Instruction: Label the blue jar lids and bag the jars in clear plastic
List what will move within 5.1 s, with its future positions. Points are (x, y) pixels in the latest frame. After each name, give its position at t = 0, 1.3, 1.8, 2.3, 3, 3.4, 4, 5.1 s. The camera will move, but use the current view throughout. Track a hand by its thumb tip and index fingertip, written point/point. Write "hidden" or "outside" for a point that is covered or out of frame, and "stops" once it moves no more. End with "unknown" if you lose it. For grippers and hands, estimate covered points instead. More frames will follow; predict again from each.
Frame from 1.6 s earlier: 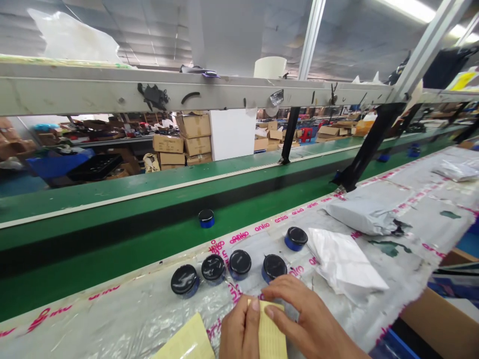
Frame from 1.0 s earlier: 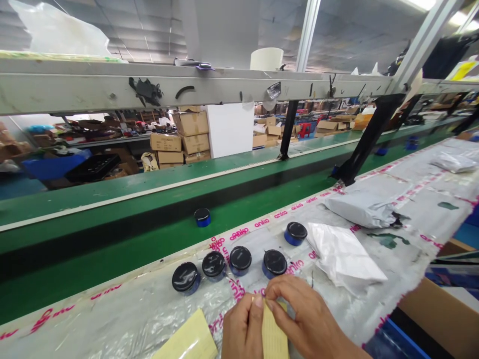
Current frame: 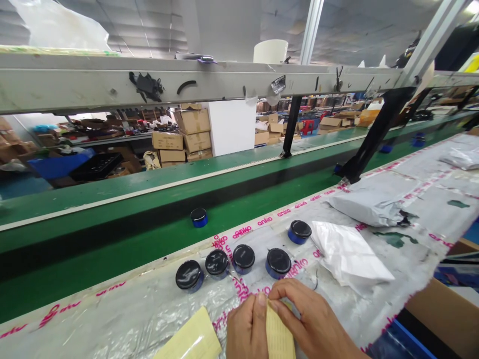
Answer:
yellow label sheet: (278, 334) (283, 295) stops
left hand: (261, 294)/(267, 322) (285, 296)/(287, 309) (275, 289)/(273, 275) (275, 287)/(280, 293) (277, 281)/(273, 254) (273, 277)/(261, 247) (276, 280)/(267, 251) (275, 277)/(268, 251)
right hand: (274, 298)/(272, 309) (292, 250)/(281, 247) (294, 264)/(294, 275) (293, 282)/(293, 295) (292, 252)/(288, 258) (285, 250)/(286, 266) (291, 258)/(294, 274) (290, 255)/(288, 269)

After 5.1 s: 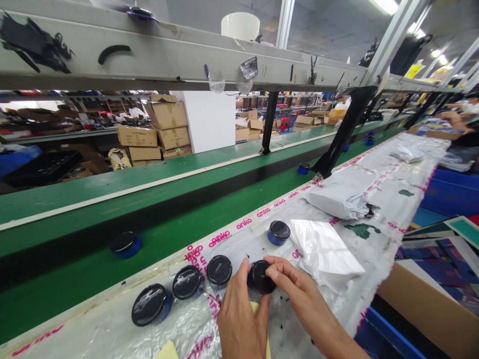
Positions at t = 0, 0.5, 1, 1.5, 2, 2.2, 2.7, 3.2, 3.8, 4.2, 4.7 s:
left hand: (255, 291)/(246, 263) (256, 289)/(247, 263) (256, 290)/(247, 263) (256, 292)/(248, 264) (256, 291)/(248, 264) (256, 292)/(248, 264) (256, 292)/(249, 265) (256, 292)/(246, 265) (253, 290)/(241, 260) (247, 297)/(251, 288) (251, 303)/(255, 305)
right hand: (269, 268)/(268, 282) (269, 266)/(268, 282) (266, 274)/(270, 285) (266, 273)/(270, 288) (265, 274)/(268, 286) (265, 274)/(268, 286) (265, 274)/(267, 281) (265, 263)/(266, 263) (260, 260)/(261, 254) (272, 265)/(263, 260) (256, 295)/(258, 304)

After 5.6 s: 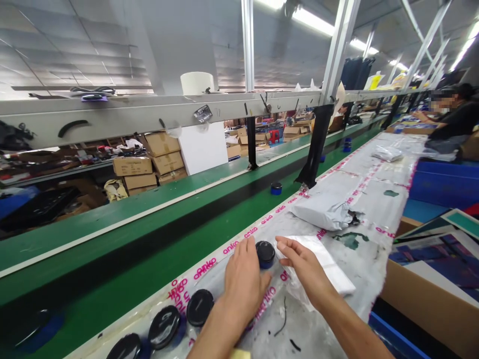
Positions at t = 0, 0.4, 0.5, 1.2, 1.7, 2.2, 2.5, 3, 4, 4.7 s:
blue jar with black lid: (264, 254) (257, 254) (252, 256) (243, 259) (243, 258) (244, 258) (243, 259) stops
left hand: (262, 272)/(257, 240) (255, 262)/(254, 245) (252, 262)/(249, 246) (244, 264)/(240, 251) (245, 263)/(240, 251) (245, 262)/(241, 251) (245, 263)/(241, 251) (244, 265)/(241, 251) (246, 269)/(244, 252) (245, 272)/(241, 252)
right hand: (278, 241)/(274, 241) (269, 248)/(264, 248) (264, 250)/(257, 248) (250, 252)/(249, 265) (250, 251)/(250, 266) (251, 251)/(251, 265) (250, 250)/(250, 265) (251, 251)/(250, 266) (250, 256)/(251, 266) (250, 259)/(251, 270)

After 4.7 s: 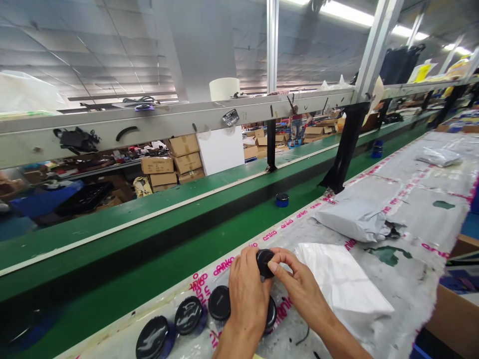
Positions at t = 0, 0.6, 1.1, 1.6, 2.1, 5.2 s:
blue jar with black lid: (265, 263) (267, 266) (269, 267) (271, 267) (274, 265) (275, 271)
left hand: (265, 273)/(261, 252) (264, 277)/(263, 257) (266, 275)/(264, 256) (269, 277)/(266, 256) (276, 279)/(270, 258) outside
right hand: (271, 261)/(272, 272) (271, 262)/(272, 271) (272, 263)/(273, 269) (275, 258)/(277, 258) (286, 253)/(280, 249) (267, 325)/(263, 305)

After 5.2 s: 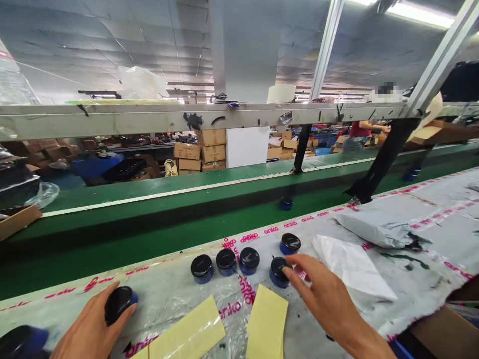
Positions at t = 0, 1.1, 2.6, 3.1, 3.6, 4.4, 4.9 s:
yellow label sheet: (267, 323) (249, 344) outside outside (174, 331) stops
blue jar with black lid: (121, 304) (133, 311) (133, 311) (133, 311) (137, 317) (126, 322) (125, 323)
left hand: (128, 302)/(118, 287) (239, 311)/(244, 324) (214, 316)/(218, 342) (171, 322)/(170, 323) (139, 327)/(125, 305) (134, 324)/(120, 309) (135, 325)/(123, 309)
right hand: (289, 269)/(286, 260) (251, 316)/(246, 314) (227, 331)/(218, 336) (195, 296)/(196, 302) (154, 294)/(159, 295) (126, 308)/(133, 317) (123, 309)/(131, 324)

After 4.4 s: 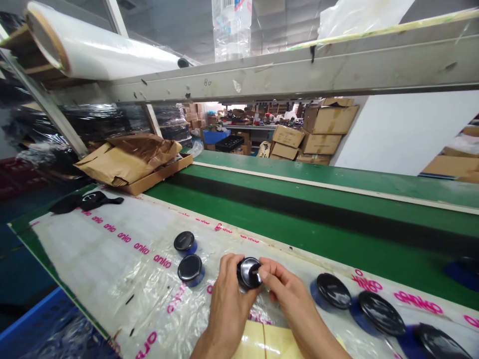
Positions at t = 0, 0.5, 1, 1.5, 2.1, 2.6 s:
blue jar with black lid: (249, 273) (250, 275) (250, 275) (250, 275) (250, 274) (239, 254)
left hand: (253, 279)/(247, 259) (253, 281)/(249, 261) (253, 281)/(250, 261) (251, 282)/(248, 260) (251, 281)/(248, 260) (236, 260)/(235, 244)
right hand: (260, 267)/(257, 276) (259, 267)/(258, 282) (258, 267)/(255, 279) (258, 267)/(250, 271) (255, 265)/(258, 264) (286, 249)/(281, 244)

